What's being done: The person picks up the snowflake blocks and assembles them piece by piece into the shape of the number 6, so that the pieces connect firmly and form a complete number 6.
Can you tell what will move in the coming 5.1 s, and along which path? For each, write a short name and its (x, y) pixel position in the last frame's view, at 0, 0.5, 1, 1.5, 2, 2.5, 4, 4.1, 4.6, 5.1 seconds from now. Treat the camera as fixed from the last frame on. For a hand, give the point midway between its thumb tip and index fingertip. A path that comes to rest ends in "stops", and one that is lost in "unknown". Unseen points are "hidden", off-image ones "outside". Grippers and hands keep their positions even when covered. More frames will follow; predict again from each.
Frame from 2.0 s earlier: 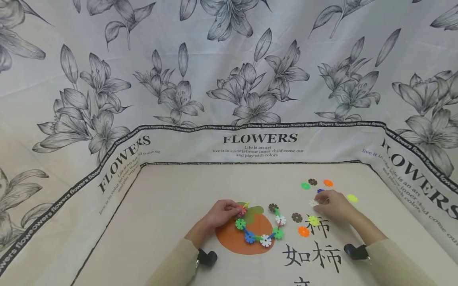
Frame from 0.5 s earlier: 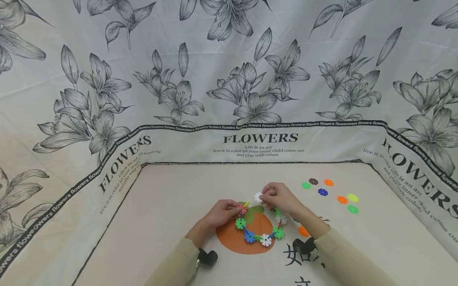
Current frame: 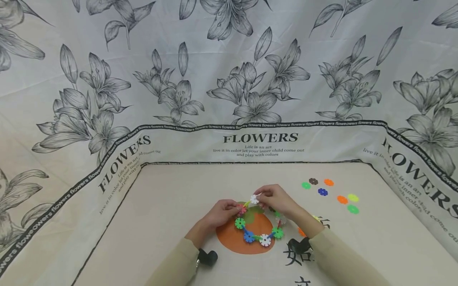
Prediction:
white snowflake block: (254, 199) (251, 200) (252, 202) (247, 207) stops
green snowflake block: (306, 185) (306, 185) (306, 185) (306, 185) (306, 185) (306, 185) (272, 193) (267, 194) (254, 207) (253, 209)
right hand: (262, 196) (259, 197) (260, 198) (254, 202) (269, 195) (309, 184) (280, 196) (276, 198) (264, 206) (262, 209)

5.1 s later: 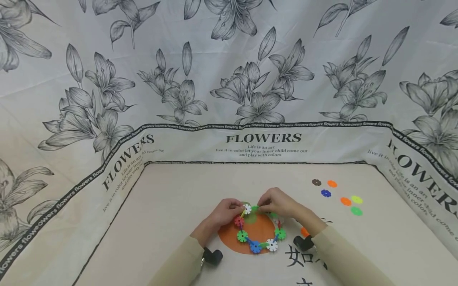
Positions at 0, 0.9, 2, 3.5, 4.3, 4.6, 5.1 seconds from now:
left hand: (252, 207) (252, 208) (253, 214) (255, 213) (252, 210) (242, 211) (243, 217)
right hand: (264, 209) (260, 210) (273, 211) (268, 213) (276, 207) (304, 194) (335, 191)

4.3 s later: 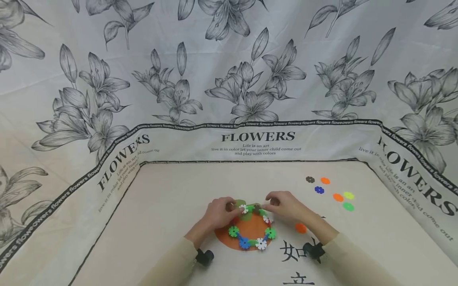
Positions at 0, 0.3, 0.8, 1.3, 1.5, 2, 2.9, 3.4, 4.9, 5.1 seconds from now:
dark blue snowflake block: (319, 190) (319, 190) (319, 190) (315, 190) (313, 190) (302, 191) (255, 197) (238, 203) (236, 208) (236, 208)
left hand: (247, 208) (238, 208) (238, 215) stops
right hand: (271, 204) (298, 191) (328, 187) (326, 190) (323, 190) (308, 191) (263, 195) (247, 199) (242, 210) (242, 210)

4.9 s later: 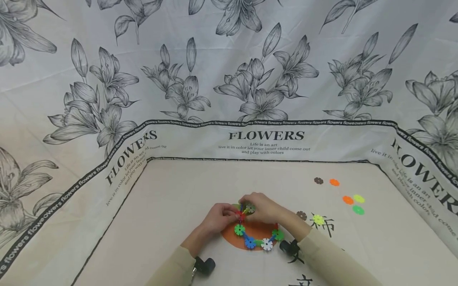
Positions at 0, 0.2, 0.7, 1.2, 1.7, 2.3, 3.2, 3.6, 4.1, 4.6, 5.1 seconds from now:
brown snowflake block: (318, 180) (318, 180) (318, 180) (318, 180) (318, 180) (318, 180) (318, 180) (317, 180) (304, 182) (269, 188) (247, 197)
right hand: (249, 210) (248, 210) (247, 211) (248, 211) (247, 213) (268, 199) (327, 180) (325, 182) (309, 183) (275, 186) (255, 195)

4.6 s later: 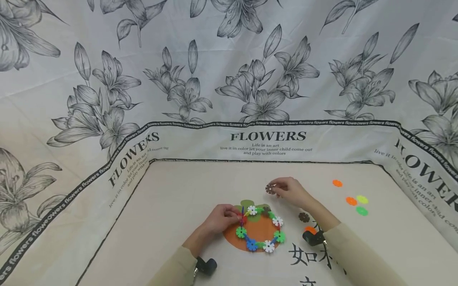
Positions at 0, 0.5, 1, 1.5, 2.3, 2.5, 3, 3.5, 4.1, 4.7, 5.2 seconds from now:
brown snowflake block: (270, 189) (249, 198) (244, 203) stops
right hand: (277, 187) (257, 196) (253, 200) (252, 202) (252, 201) (251, 200) (251, 201) (251, 202) (260, 196) (325, 178) (346, 181)

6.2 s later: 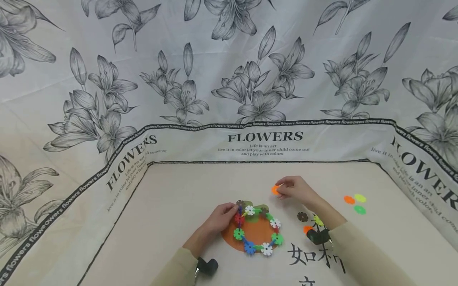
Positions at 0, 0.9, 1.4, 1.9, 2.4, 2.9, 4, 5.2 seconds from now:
orange snowflake block: (276, 190) (248, 195) (243, 195) (242, 195) (241, 196) stops
right hand: (283, 187) (255, 191) (250, 192) (249, 197) (250, 200) (250, 205) (296, 202) (325, 216)

